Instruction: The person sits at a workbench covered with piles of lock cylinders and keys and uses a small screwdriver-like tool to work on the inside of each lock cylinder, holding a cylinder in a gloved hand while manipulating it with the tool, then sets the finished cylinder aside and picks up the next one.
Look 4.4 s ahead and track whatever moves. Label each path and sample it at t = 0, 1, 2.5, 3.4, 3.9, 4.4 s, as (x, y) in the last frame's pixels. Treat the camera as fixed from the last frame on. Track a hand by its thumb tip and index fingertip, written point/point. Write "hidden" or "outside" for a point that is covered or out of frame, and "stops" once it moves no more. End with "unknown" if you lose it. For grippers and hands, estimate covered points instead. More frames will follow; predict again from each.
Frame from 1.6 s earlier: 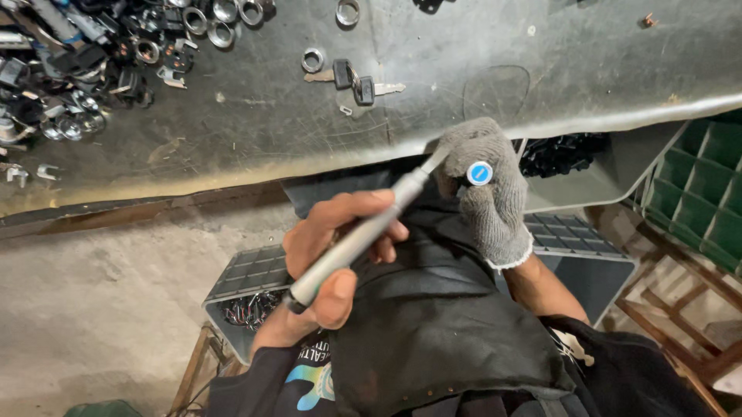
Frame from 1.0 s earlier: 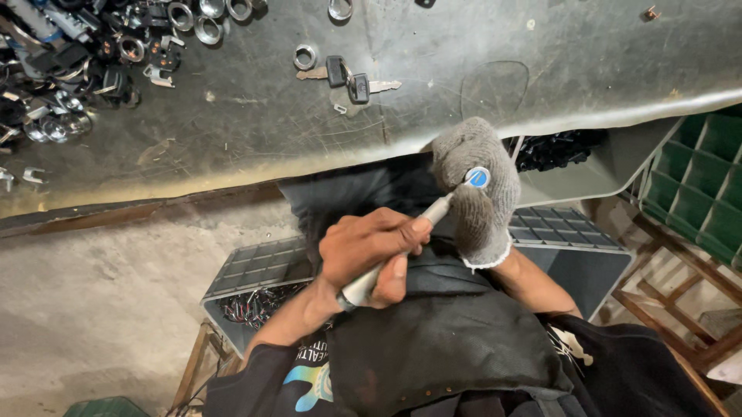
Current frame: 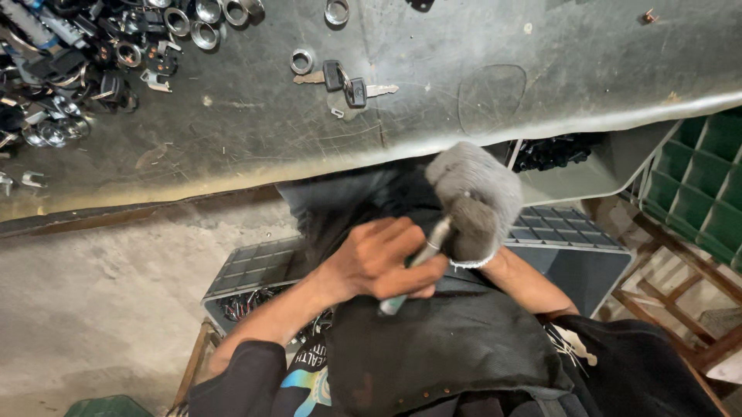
small grey screwdriver: (417, 264) (436, 219) (398, 222) (388, 220) (400, 224) (413, 223)
black lock cylinder with blue core: (466, 197) hidden (454, 193) (449, 181) (454, 184) (468, 181)
chrome ring cap: hidden hidden (455, 192) (450, 180) (454, 183) (468, 181)
left hand: (439, 271)/(438, 253) (429, 233)/(428, 197) (398, 239)/(391, 214) (402, 227)/(395, 203) (412, 229)/(405, 209) (421, 226)/(413, 210)
right hand: (428, 213)/(432, 190) (431, 196)/(438, 178) (423, 215)/(431, 183) (412, 189)/(430, 165) (405, 172)/(433, 184) (429, 162)/(428, 169)

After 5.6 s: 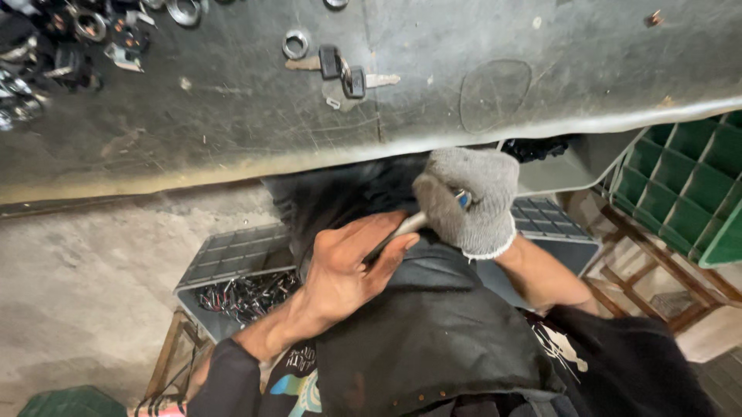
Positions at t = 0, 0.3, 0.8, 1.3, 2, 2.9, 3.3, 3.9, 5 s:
small grey screwdriver: (401, 231) (409, 213) (383, 202) (266, 177) (253, 143) (311, 120) (237, 95) (229, 75) (365, 92)
black lock cylinder with blue core: (461, 199) (473, 176) (477, 168) (456, 92) outside (442, 66) (413, 72) (414, 74) (495, 66)
pair of black-headed keys on a ring: (342, 72) (342, 72) (342, 72) (342, 72) (342, 72) (342, 72) (259, 14) (345, 54) (389, 48)
chrome ring cap: (296, 44) (296, 44) (296, 44) (296, 44) (296, 44) (296, 44) (207, 16) (157, 28) (157, 28)
chrome ring cap: (461, 198) (473, 177) hidden hidden (260, 9) (260, 9) (178, 3) (176, 3) hidden
left hand: (411, 242)/(402, 219) (421, 217)/(412, 203) (383, 210)/(375, 195) (275, 180)/(276, 174) (263, 146)/(240, 124) (308, 136)/(293, 115) (244, 108)/(225, 93) (240, 94)/(213, 73) (374, 73)/(381, 29)
right hand: (418, 178)/(430, 187) (426, 156)/(431, 161) (426, 155)/(435, 169) (181, 73)/outside outside (380, 87)/(410, 26) (365, 87)/(385, 39) (383, 77)/(398, 67) (466, 62)/(470, 22)

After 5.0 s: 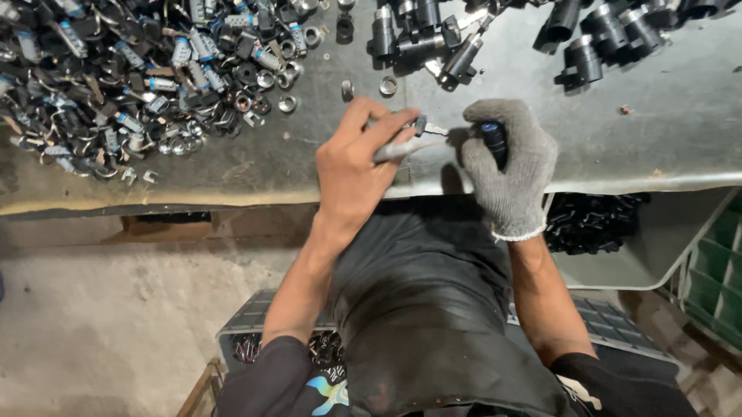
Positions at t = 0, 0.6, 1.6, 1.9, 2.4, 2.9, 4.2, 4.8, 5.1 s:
small grey screwdriver: (400, 149) (398, 177) (419, 181) (376, 211) (329, 175) (285, 229) (377, 260) (384, 257) (388, 253)
black lock cylinder with blue core: (494, 139) (488, 148) (458, 165) (439, 180) (444, 216) (439, 235) (448, 241) (447, 249) (446, 248)
pair of black-headed keys on a ring: (420, 125) (434, 162) (428, 167) (404, 192) hidden hidden hidden hidden hidden
left hand: (408, 139)/(412, 111) (444, 164)/(430, 150) (426, 178)/(431, 165) (394, 195)/(391, 178) (336, 195)/(315, 167) (299, 235)/(315, 161) (423, 244)/(424, 229) (429, 236)/(415, 233) (432, 238)/(415, 235)
right hand: (474, 136)/(474, 110) (482, 156)/(488, 128) (433, 179)/(453, 132) (431, 199)/(432, 158) (435, 223)/(423, 186) (435, 246)/(421, 215) (444, 252)/(428, 217) (435, 255)/(428, 220) (442, 256)/(428, 220)

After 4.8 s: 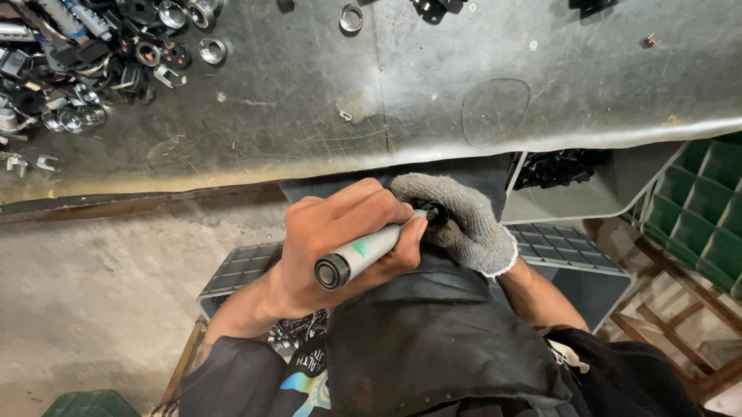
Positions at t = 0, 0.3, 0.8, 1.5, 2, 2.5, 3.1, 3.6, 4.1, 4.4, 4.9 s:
small grey screwdriver: (365, 249) (370, 244) (392, 246) (378, 267) (400, 256) (298, 323) (246, 246) (215, 121) (229, 140) (212, 156) (224, 156)
black lock cylinder with blue core: (432, 214) (432, 214) (450, 217) (470, 221) (464, 231) (458, 242) (407, 193) (436, 129) (486, 17) (564, 157) hidden
left hand: (418, 218)/(401, 218) (421, 221)/(402, 220) (433, 223)/(411, 219) (427, 238)/(402, 240) (436, 247)/(408, 239) (403, 261)/(380, 268) (291, 220)/(301, 221) (228, 88)/(238, 108) (249, 110)/(251, 117) (228, 120)/(234, 129) (235, 122)/(242, 129)
right hand: (420, 223)/(409, 182) (428, 225)/(409, 182) (427, 218)/(420, 199) (435, 227)/(433, 215) (430, 222)/(429, 212) (439, 238)/(437, 226) (406, 213)/(387, 163) outside (457, 45)/outside (550, 167)/(594, 129) (714, 198)/outside

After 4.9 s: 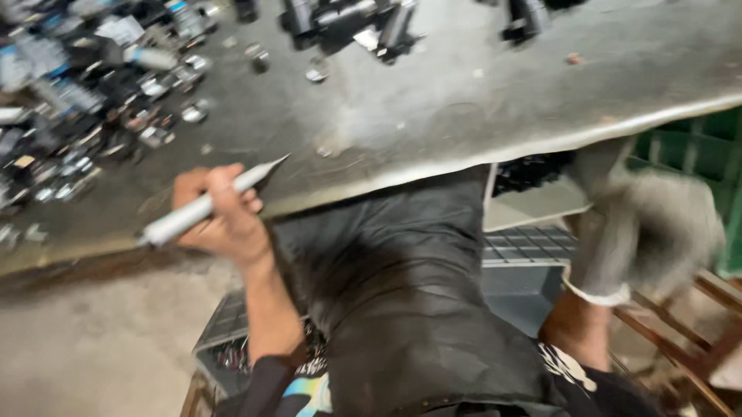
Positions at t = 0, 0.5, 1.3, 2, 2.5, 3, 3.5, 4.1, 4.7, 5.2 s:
small grey screwdriver: (209, 204) (216, 200) (222, 194) (328, 177) (312, 187) (334, 192) (242, 205) (358, 214) (366, 230) (386, 216)
black lock cylinder with blue core: (397, 29) hidden hidden (522, 86) (450, 135) (450, 148) (443, 146) (426, 148) (424, 168) (435, 149)
pair of black-headed keys on a ring: hidden hidden hidden (467, 98) (406, 159) (389, 184) (297, 119) (289, 126) stops
left hand: (216, 171)/(224, 177) (222, 170)/(232, 176) (234, 163)/(241, 167) (356, 159)/(350, 131) (379, 182)/(362, 169) (383, 192)/(355, 188) (342, 217)/(291, 167) (362, 258)/(358, 202) (348, 266)/(359, 212) (376, 239)/(369, 204)
right hand: (659, 184)/(709, 177) (523, 162)/(552, 124) (404, 85)/(381, 58) (530, 96)/(514, 65) (482, 137)/(447, 100) (449, 155)/(430, 129) (476, 149)/(445, 133) (463, 136)/(413, 125) (438, 122)/(419, 149) (449, 96)/(431, 131)

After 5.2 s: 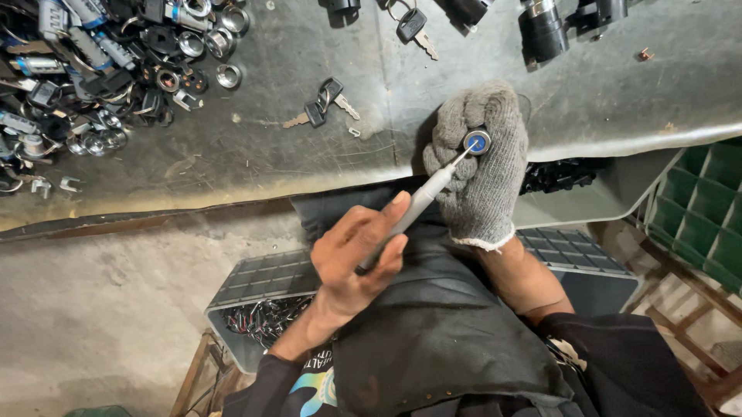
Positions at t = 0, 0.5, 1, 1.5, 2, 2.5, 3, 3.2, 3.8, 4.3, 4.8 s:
small grey screwdriver: (415, 208) (427, 198) (435, 191) (409, 188) (407, 169) (431, 138) (409, 153) (405, 155) (417, 134) (420, 121) (419, 114)
black lock cylinder with blue core: (477, 142) (470, 139) (470, 143) (448, 138) (454, 131) (471, 96) (457, 113) (450, 116) (459, 98) (458, 76) (449, 63)
left hand: (401, 231)/(399, 195) (415, 231)/(415, 196) (417, 234)/(423, 197) (399, 218)/(401, 185) (384, 205)/(402, 162) (408, 176)/(421, 134) (390, 190)/(396, 150) (386, 194)/(396, 150) (403, 164)/(407, 124) (412, 145)/(407, 111) (411, 138)/(405, 109)
right hand: (501, 84)/(475, 122) (500, 119)/(474, 107) (481, 138)/(469, 122) (443, 150)/(460, 121) (433, 138)/(438, 118) (459, 92)/(454, 99) (446, 120)/(437, 103) (438, 119)/(434, 105) (449, 100)/(446, 101) (460, 81)/(451, 79) (447, 72)/(441, 72)

